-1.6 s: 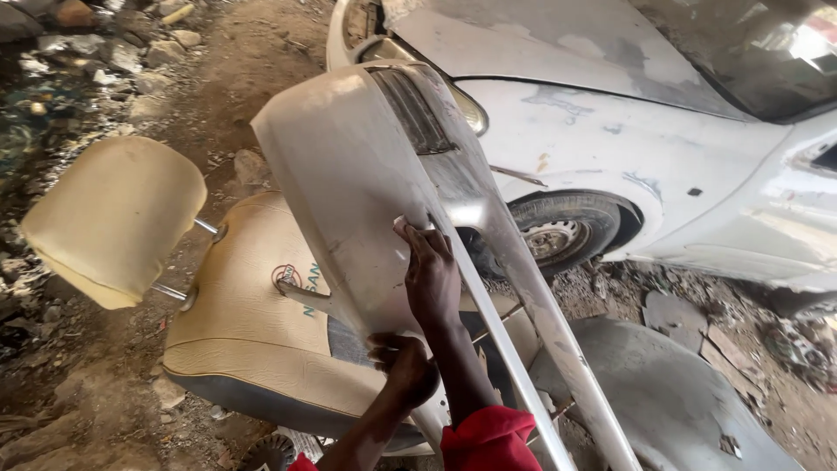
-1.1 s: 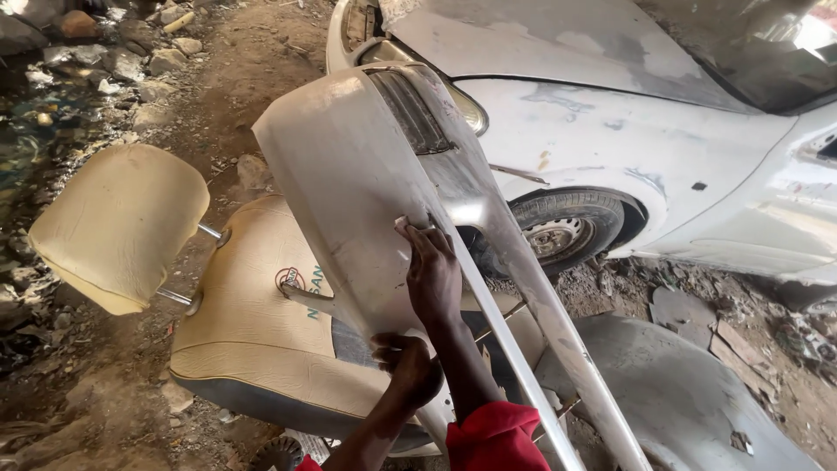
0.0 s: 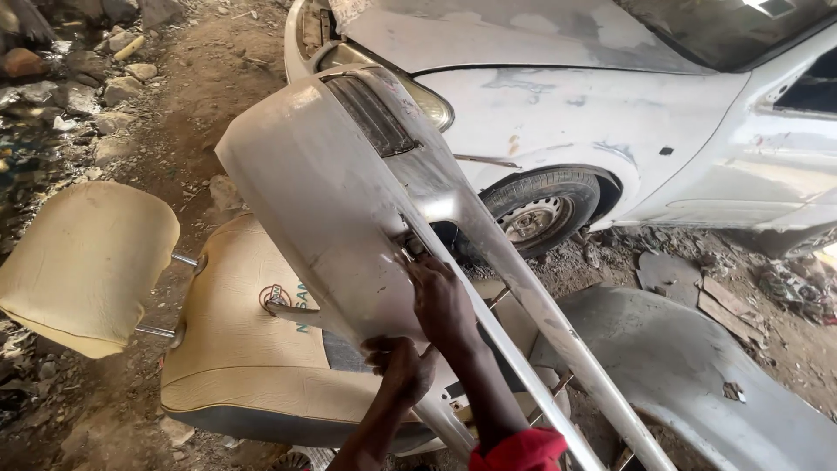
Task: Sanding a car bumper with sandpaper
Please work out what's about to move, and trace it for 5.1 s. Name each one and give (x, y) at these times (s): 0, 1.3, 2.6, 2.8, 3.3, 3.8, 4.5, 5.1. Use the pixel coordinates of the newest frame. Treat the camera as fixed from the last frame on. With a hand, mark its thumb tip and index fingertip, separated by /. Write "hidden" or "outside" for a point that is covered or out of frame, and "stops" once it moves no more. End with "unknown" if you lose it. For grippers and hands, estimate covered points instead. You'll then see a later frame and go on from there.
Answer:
reddish-brown sandpaper piece: (408, 259) (436, 312) (456, 334) (465, 347) (471, 338) (464, 325) (431, 302) (402, 257)
left hand: (441, 342)/(375, 341) (435, 361)/(412, 349) (448, 357)/(415, 338) (449, 357)/(447, 359) (449, 360)/(394, 344) (448, 358)/(407, 341) (437, 364)/(376, 337) (455, 363)/(374, 340)
right hand: (424, 280)/(402, 261) (434, 346)/(429, 296) (458, 338)/(446, 318) (471, 360)/(457, 335) (479, 348)/(462, 328) (471, 337)/(466, 316) (425, 326)/(423, 287) (403, 267)/(389, 247)

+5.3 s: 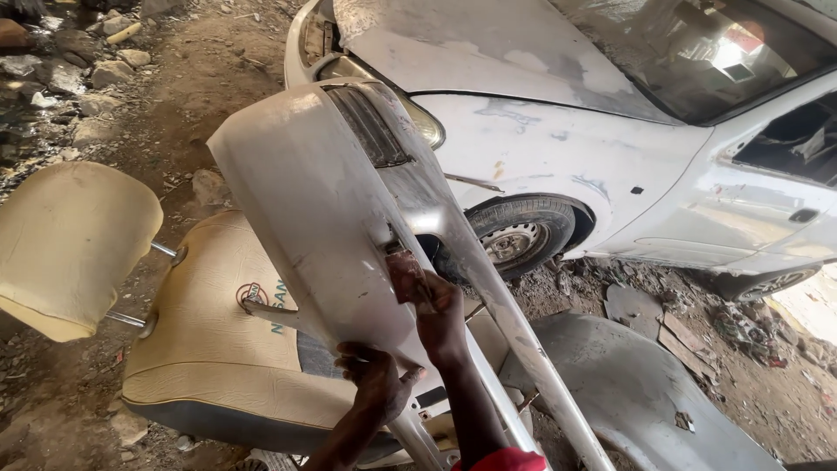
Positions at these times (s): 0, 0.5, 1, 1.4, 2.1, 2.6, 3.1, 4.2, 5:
reddish-brown sandpaper piece: (404, 276) (431, 353) (412, 338) (394, 350) (368, 326) (377, 325) (373, 310) stops
silver car bumper: (408, 249) (405, 252) (422, 256) (423, 257) (411, 253) (408, 254) (408, 252) stops
left hand: (426, 374)/(349, 343) (398, 361)/(363, 336) (406, 346)/(400, 360) (384, 342)/(380, 349) (365, 319)/(336, 312) (381, 324)/(365, 304) (392, 336)/(363, 290) (389, 326)/(373, 285) (379, 331)/(370, 289)
right hand: (408, 274)/(401, 291) (445, 357)/(442, 334) (411, 360)/(421, 337) (470, 365)/(485, 345) (462, 349)/(481, 345) (458, 350)/(476, 347) (459, 349)/(476, 346) stops

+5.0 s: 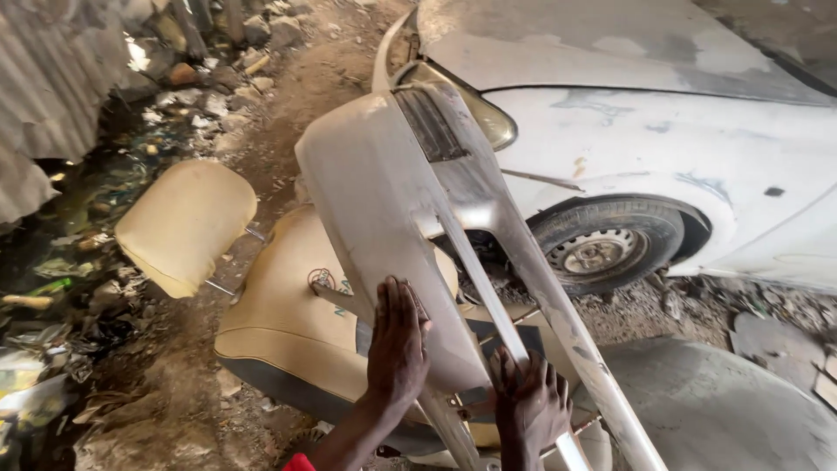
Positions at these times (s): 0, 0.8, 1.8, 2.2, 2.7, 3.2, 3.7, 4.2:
reddish-brown sandpaper piece: (407, 302) (402, 297) (416, 309) (415, 315) (421, 321) (420, 328) (419, 326) (401, 299)
left hand: (415, 329)/(405, 285) (397, 326)/(401, 281) (425, 333)/(418, 293) (418, 344)/(413, 296) (431, 346)/(429, 307) (418, 356)/(429, 315) (469, 379)/(431, 322) (456, 344)/(411, 293)

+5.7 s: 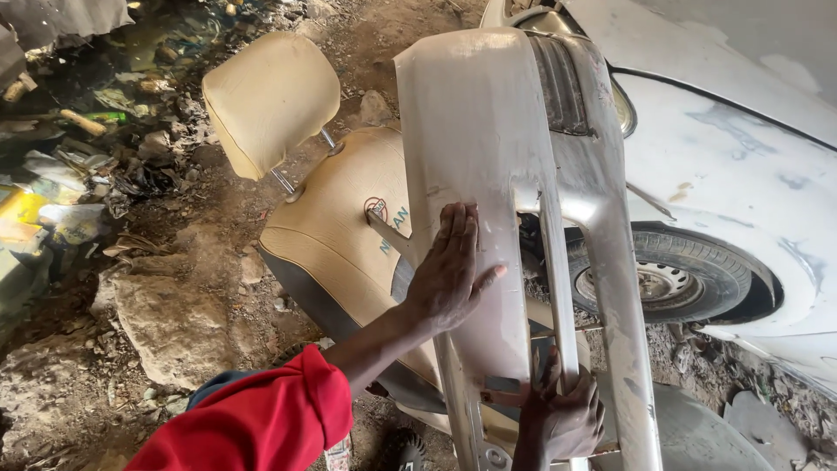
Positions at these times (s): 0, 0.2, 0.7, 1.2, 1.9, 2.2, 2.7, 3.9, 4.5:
reddish-brown sandpaper piece: (460, 222) (468, 275) (469, 263) (464, 224) (462, 223) (462, 222) (462, 221) (444, 207) (444, 208)
left hand: (506, 278)/(473, 221) (519, 335)/(477, 266) (516, 324)/(480, 253) (506, 280)/(474, 218) (504, 273)/(476, 212) (508, 272)/(475, 210) (507, 277)/(474, 214) (501, 260)/(452, 198) (503, 258)/(449, 200)

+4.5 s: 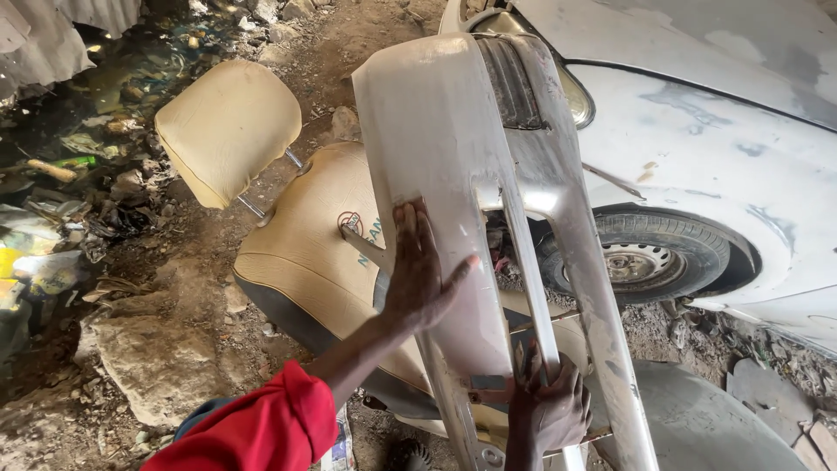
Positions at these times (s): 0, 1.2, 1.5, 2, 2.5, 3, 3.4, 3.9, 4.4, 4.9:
reddish-brown sandpaper piece: (411, 217) (418, 227) (423, 223) (413, 227) (419, 238) (429, 250) (421, 230) (427, 219) (434, 203) (437, 200)
left hand: (473, 260)/(416, 209) (473, 264)/(425, 211) (474, 258)/(425, 206) (467, 262)/(420, 211) (475, 276)/(428, 225) (479, 294)/(436, 237) (470, 269)/(432, 218) (474, 261)/(435, 207) (475, 246)/(444, 199) (471, 240)/(446, 194)

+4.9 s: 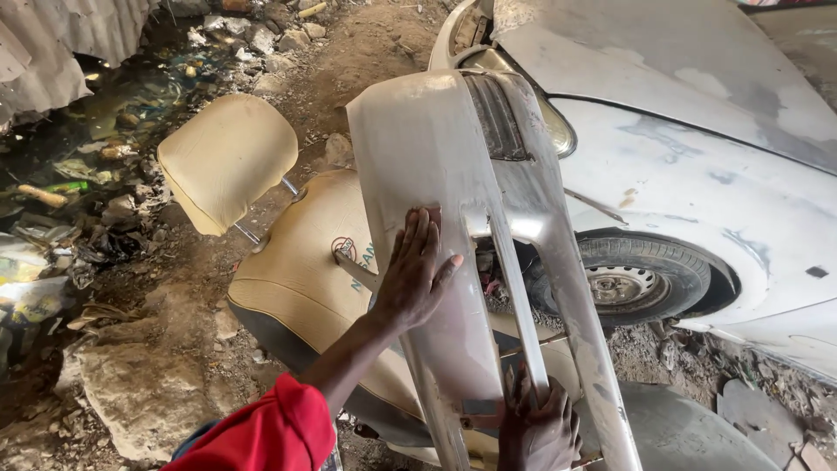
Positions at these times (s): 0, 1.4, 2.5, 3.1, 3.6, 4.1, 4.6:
reddish-brown sandpaper piece: (425, 225) (430, 266) (425, 256) (423, 250) (432, 268) (421, 261) (421, 268)
left hand: (458, 262)/(433, 219) (475, 313)/(439, 255) (469, 305)/(431, 246) (467, 294)/(431, 242) (471, 312)/(441, 255) (466, 306)/(429, 251) (470, 318)/(433, 259)

